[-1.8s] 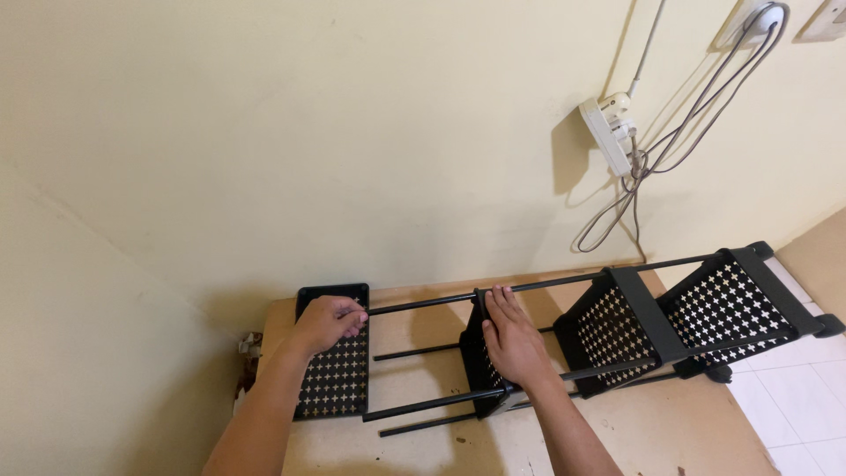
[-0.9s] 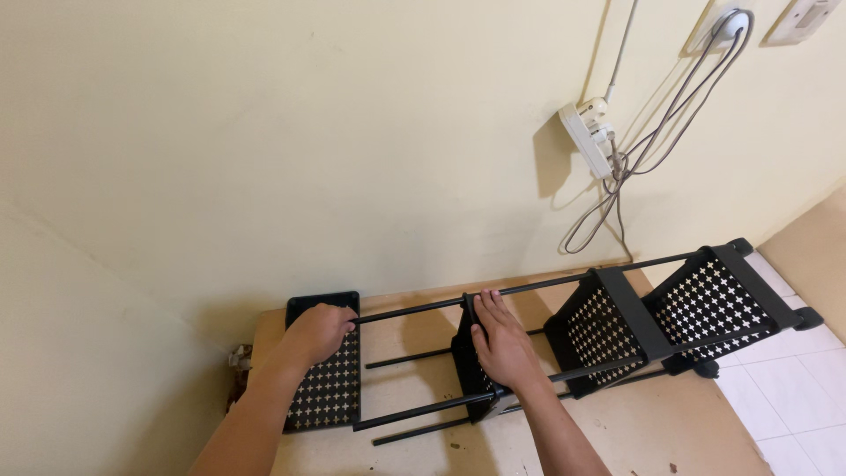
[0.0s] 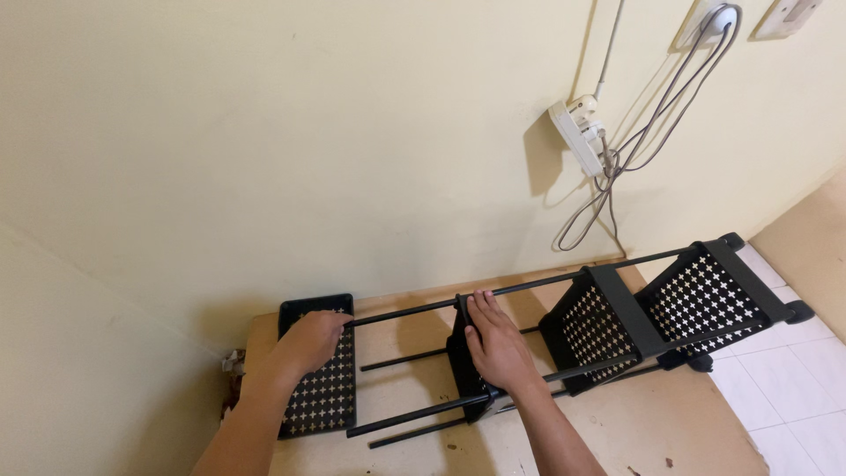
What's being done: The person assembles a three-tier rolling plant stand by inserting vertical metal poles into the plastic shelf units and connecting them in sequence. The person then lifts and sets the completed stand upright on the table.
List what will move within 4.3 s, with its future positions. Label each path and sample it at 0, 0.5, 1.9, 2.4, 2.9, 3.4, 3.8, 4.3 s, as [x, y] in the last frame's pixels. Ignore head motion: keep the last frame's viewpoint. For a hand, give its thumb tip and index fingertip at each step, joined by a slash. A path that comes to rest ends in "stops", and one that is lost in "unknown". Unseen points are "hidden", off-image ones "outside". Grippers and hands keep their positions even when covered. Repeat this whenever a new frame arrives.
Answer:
right hand: [471, 327]/[472, 298] [471, 328]/[472, 300] [471, 326]/[474, 296] [469, 327]/[466, 300] [457, 331]/[467, 295] [452, 334]/[472, 292] [455, 334]/[473, 293] [459, 330]/[473, 292]

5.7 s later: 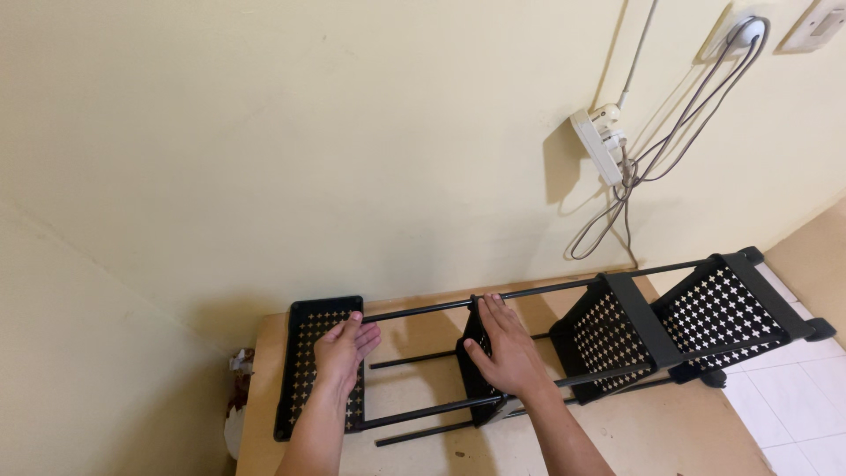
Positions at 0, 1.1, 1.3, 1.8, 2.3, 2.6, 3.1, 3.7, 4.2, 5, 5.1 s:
black perforated shelf tray: [308, 366] [308, 366] [308, 366] [308, 366] [308, 366] [296, 368] [288, 379] [232, 421] [300, 422] [301, 400] [297, 400]
left hand: [357, 314]/[366, 320] [366, 323]/[366, 317] [368, 322]/[365, 316] [372, 315]/[369, 306] [339, 402]/[333, 386] [346, 450]/[343, 424] [349, 442]/[343, 439] [321, 402]/[315, 400] [311, 351]/[312, 346] [339, 337]/[338, 324] [340, 339]/[325, 310]
right hand: [469, 339]/[484, 299] [472, 338]/[486, 299] [471, 341]/[484, 300] [474, 337]/[485, 297] [479, 337]/[488, 299] [483, 334]/[493, 298] [485, 332]/[494, 297] [485, 336]/[492, 299] [490, 333]/[491, 296] [484, 325]/[491, 294] [466, 317]/[471, 286]

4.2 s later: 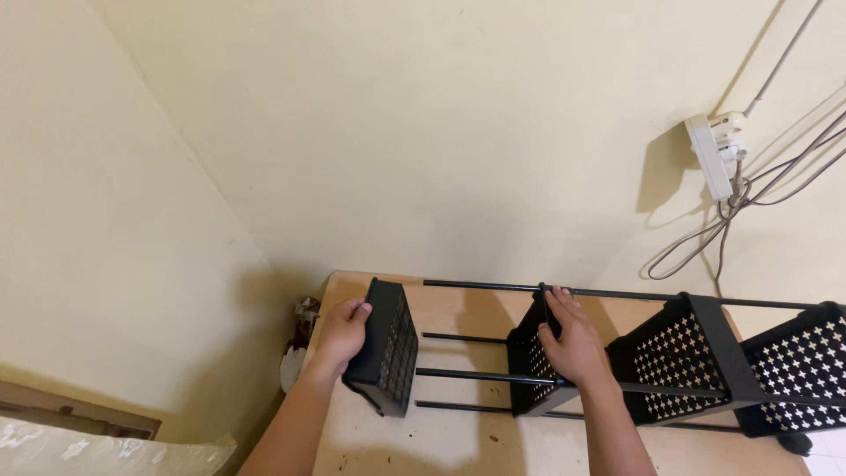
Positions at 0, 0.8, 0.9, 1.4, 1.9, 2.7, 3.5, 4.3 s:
black rolling plant stand frame: [669, 361] [665, 357] [665, 357] [656, 351] [657, 349] [657, 348] [654, 363] [662, 366]
black perforated shelf tray: [387, 348] [402, 336] [401, 334] [401, 334] [403, 335] [403, 337] stops
left hand: [367, 306]/[367, 303] [395, 298]/[394, 287] [395, 300]/[385, 271] [406, 304]/[394, 270] [410, 303]/[397, 272] [413, 305]/[400, 275] [410, 300]/[399, 267] [411, 300]/[395, 267]
right hand: [542, 324]/[550, 289] [537, 315]/[549, 288] [521, 304]/[532, 276] [481, 287]/[483, 281] [482, 284]/[485, 281] [482, 284]/[485, 282] [442, 375]/[443, 368] [440, 376]/[439, 368]

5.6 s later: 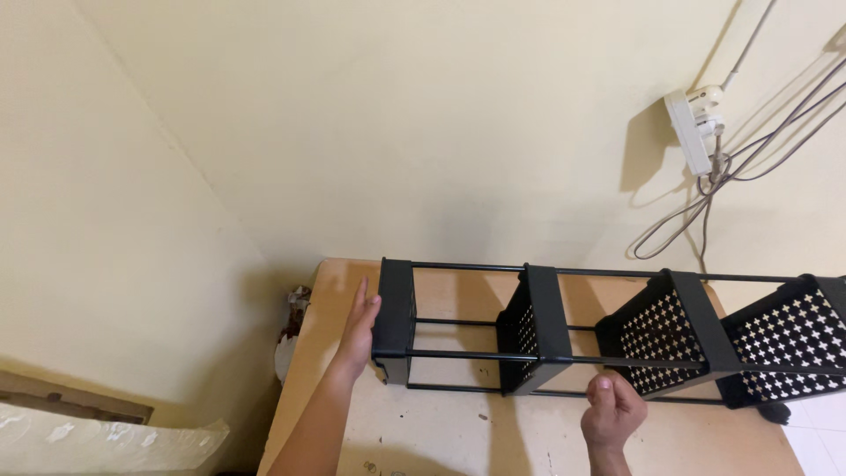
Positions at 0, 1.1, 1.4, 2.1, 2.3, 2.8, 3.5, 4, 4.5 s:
black rolling plant stand frame: [650, 336] [646, 332] [645, 328] [639, 324] [636, 324] [625, 330] [625, 329] [629, 327] [632, 328]
left hand: [374, 296]/[364, 277] [369, 296]/[376, 275] [366, 296]/[379, 271] [363, 287]/[370, 272] [357, 276]/[356, 261] [366, 251]/[365, 241] [367, 248]/[385, 251] [374, 253]/[391, 254] [371, 260]/[361, 250]
right hand: [604, 377]/[592, 396] [578, 350]/[553, 301] [570, 346]/[551, 304] [565, 349]/[553, 304] [570, 358]/[553, 324] [608, 300]/[600, 287] [523, 260]/[517, 257] [526, 263]/[519, 262] [532, 263]/[554, 247]

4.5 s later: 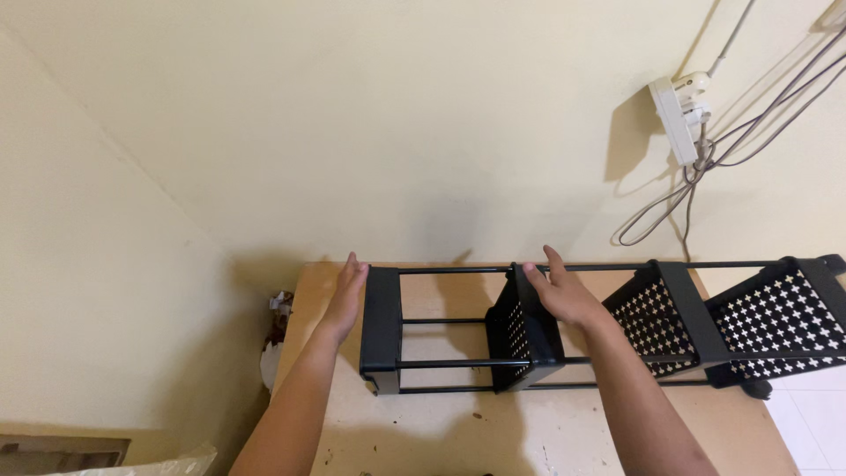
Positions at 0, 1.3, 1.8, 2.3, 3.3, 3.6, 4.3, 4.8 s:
black rolling plant stand frame: [629, 325] [630, 322] [631, 320] [630, 322] [620, 317] [620, 316] [610, 341] [593, 344]
black metal pole: [455, 270] [456, 261] [457, 263] [458, 261] [446, 254] [445, 253] [446, 257] [446, 288]
left hand: [362, 267]/[351, 256] [360, 315]/[372, 285] [372, 318]/[371, 288] [367, 317]/[372, 285] [526, 381]/[506, 348] [525, 363]/[518, 363] [517, 361]/[505, 338] [508, 370]/[497, 340]
right hand: [527, 263]/[548, 245] [546, 338]/[547, 311] [544, 335]/[551, 308] [542, 342]/[549, 308] [623, 367]/[672, 355] [636, 359]/[664, 355] [650, 344]/[677, 341] [625, 330]/[651, 331]

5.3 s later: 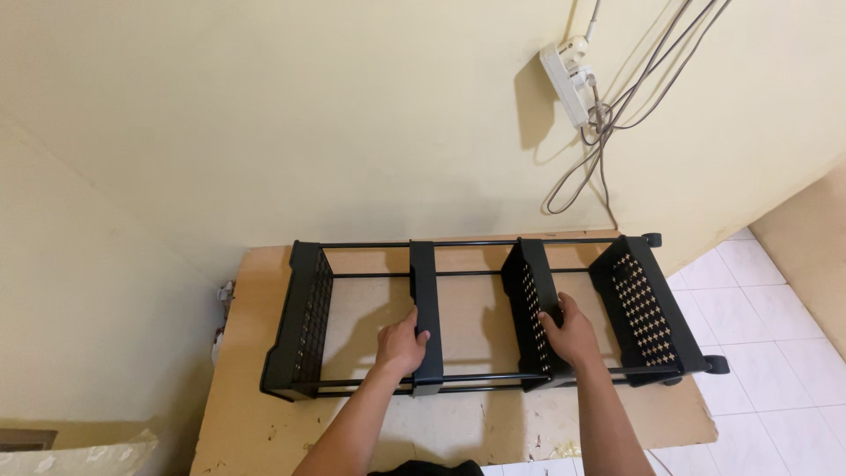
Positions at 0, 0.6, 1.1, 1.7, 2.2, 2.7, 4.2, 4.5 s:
black rolling plant stand frame: [509, 315] [504, 308] [508, 311] [523, 316] [530, 317] [525, 278] [517, 277] [508, 275]
black perforated shelf tray: [300, 320] [295, 317] [294, 324] [288, 339] [280, 327] [283, 282] [311, 296] [308, 297]
black metal pole: [371, 275] [367, 273] [369, 279] [372, 307] [357, 337] [351, 323] [343, 343] [343, 343]
left hand: [427, 334]/[413, 305] [420, 401]/[403, 385] [413, 386]/[410, 378] [424, 376]/[425, 370] [416, 325]/[409, 324] [420, 288]/[417, 261] [285, 265]/[270, 238] [282, 259]/[266, 229]
right hand: [543, 313]/[563, 294] [534, 386]/[576, 373] [532, 378]/[559, 369] [559, 348]/[587, 341] [564, 307]/[600, 303] [557, 281]/[585, 254] [409, 237]/[413, 210] [366, 237]/[356, 218]

